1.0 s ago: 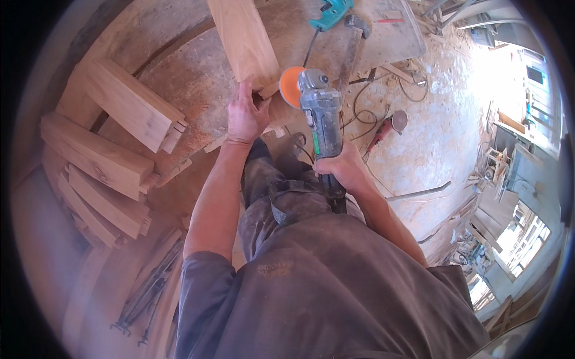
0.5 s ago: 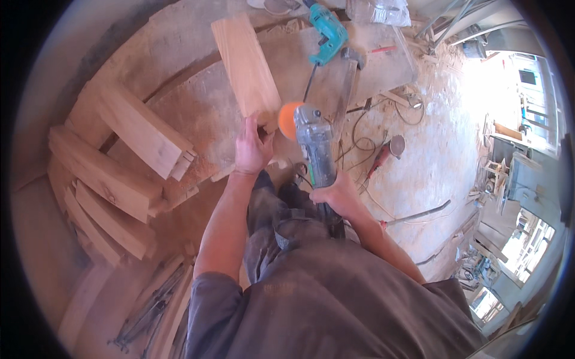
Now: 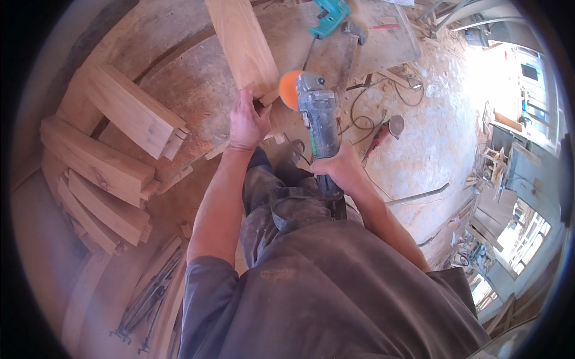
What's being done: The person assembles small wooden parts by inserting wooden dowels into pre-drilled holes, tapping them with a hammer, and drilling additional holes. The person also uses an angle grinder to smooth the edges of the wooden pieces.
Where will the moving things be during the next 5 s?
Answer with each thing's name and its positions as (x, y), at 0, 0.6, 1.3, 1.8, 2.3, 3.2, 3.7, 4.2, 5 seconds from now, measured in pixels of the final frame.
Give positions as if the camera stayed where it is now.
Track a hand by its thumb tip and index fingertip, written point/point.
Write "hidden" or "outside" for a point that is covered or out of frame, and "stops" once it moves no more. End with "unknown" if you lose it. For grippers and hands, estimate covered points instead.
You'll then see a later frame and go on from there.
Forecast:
angle grinder with orange disc: (319, 121) (335, 126) (329, 122) (318, 120) (315, 121) (319, 118) (313, 117) (313, 115) (346, 134)
small wooden wedge: (269, 98) (270, 91) (271, 84) (265, 87) (265, 90) (267, 88) (265, 90) (265, 89) (263, 96)
left hand: (268, 106)/(255, 83) (267, 102)/(262, 89) (263, 96)/(259, 84) (262, 96)/(260, 84) (262, 96)/(262, 86) (262, 96)/(261, 85) (260, 97)/(260, 87) (260, 96)/(260, 86) (259, 103)/(264, 104)
right hand: (315, 167)/(321, 162) (329, 166)/(331, 162) (324, 165)/(327, 161) (314, 163)/(320, 157) (310, 168)/(316, 158) (316, 163)/(322, 155) (310, 163)/(315, 152) (311, 160)/(316, 150) (342, 172)/(337, 166)

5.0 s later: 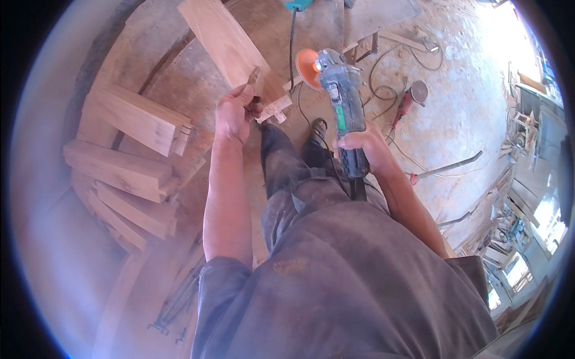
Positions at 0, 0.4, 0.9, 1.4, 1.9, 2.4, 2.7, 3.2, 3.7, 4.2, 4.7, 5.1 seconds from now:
angle grinder with orange disc: (342, 101) (349, 107) (344, 110) (326, 101) (321, 98) (320, 97) (318, 97) (317, 97) (335, 91) (262, 98) (204, 114) (184, 86)
small wooden wedge: (252, 78) (254, 80) (267, 70) (264, 75) (265, 77) (266, 79) (265, 79) (266, 80) (265, 75) stops
left hand: (250, 86)/(257, 86) (256, 83)/(243, 71) (261, 81)/(255, 78) (262, 82)/(253, 80) (262, 86)/(256, 80) (263, 87)/(258, 80) (261, 89)/(258, 80) (260, 90)/(258, 81) (261, 90)/(250, 85) (252, 96)/(284, 96) (183, 104)/(216, 95) (197, 76)/(191, 77)
right hand: (343, 142)/(340, 136) (348, 140)/(341, 138) (343, 146)/(342, 141) (329, 140)/(330, 130) (325, 138)/(329, 130) (323, 139)/(328, 130) (322, 139)/(327, 131) (320, 139)/(326, 131) (333, 127)/(336, 123) (276, 150)/(271, 138) (230, 126)/(243, 120) (265, 85)/(280, 85)

